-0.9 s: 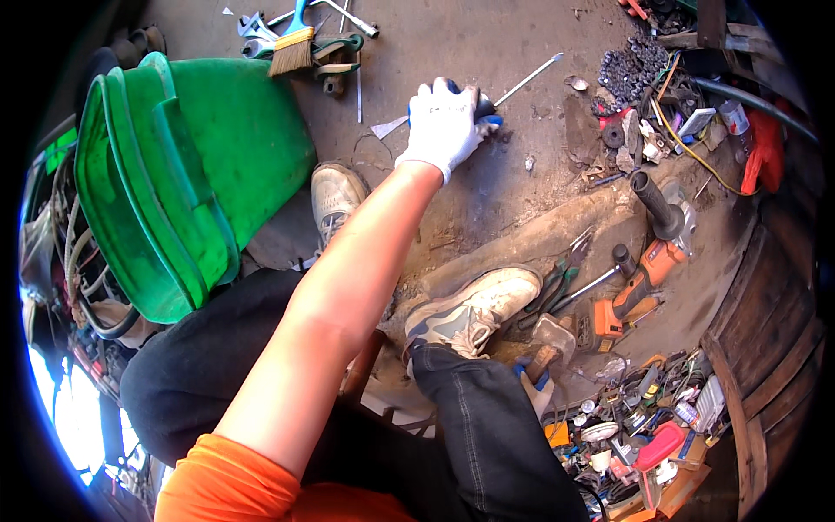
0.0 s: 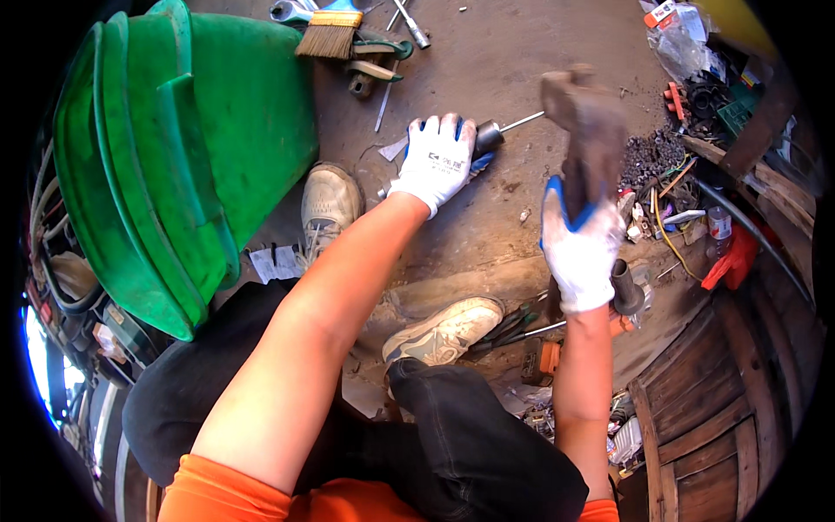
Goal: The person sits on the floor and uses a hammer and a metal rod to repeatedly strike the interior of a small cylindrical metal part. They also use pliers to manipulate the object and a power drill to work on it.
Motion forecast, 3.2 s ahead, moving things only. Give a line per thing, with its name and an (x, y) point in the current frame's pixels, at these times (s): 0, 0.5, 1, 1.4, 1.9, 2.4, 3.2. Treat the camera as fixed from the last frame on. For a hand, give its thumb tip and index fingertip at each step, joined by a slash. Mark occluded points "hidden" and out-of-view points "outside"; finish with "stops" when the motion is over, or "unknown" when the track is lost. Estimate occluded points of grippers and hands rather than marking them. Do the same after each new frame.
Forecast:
hammer with rusty head: (586, 146) (620, 152) (597, 143) (543, 151) (567, 236) (585, 140) (576, 259)
cylindrical metal part: (450, 154) (450, 151) (450, 145) (447, 145) (466, 152) (451, 129) (442, 122)
left hand: (475, 160)/(467, 124) (478, 155)/(468, 122) (481, 153)/(468, 119) (474, 147)/(476, 120) (470, 164)/(481, 127) (478, 143)/(472, 103) (481, 134)/(481, 100)
right hand: (549, 188)/(579, 169) (577, 199)/(601, 185) (572, 186)/(593, 174) (528, 188)/(553, 176) (541, 251)/(547, 247) (551, 175)/(577, 158) (544, 282)/(551, 276)

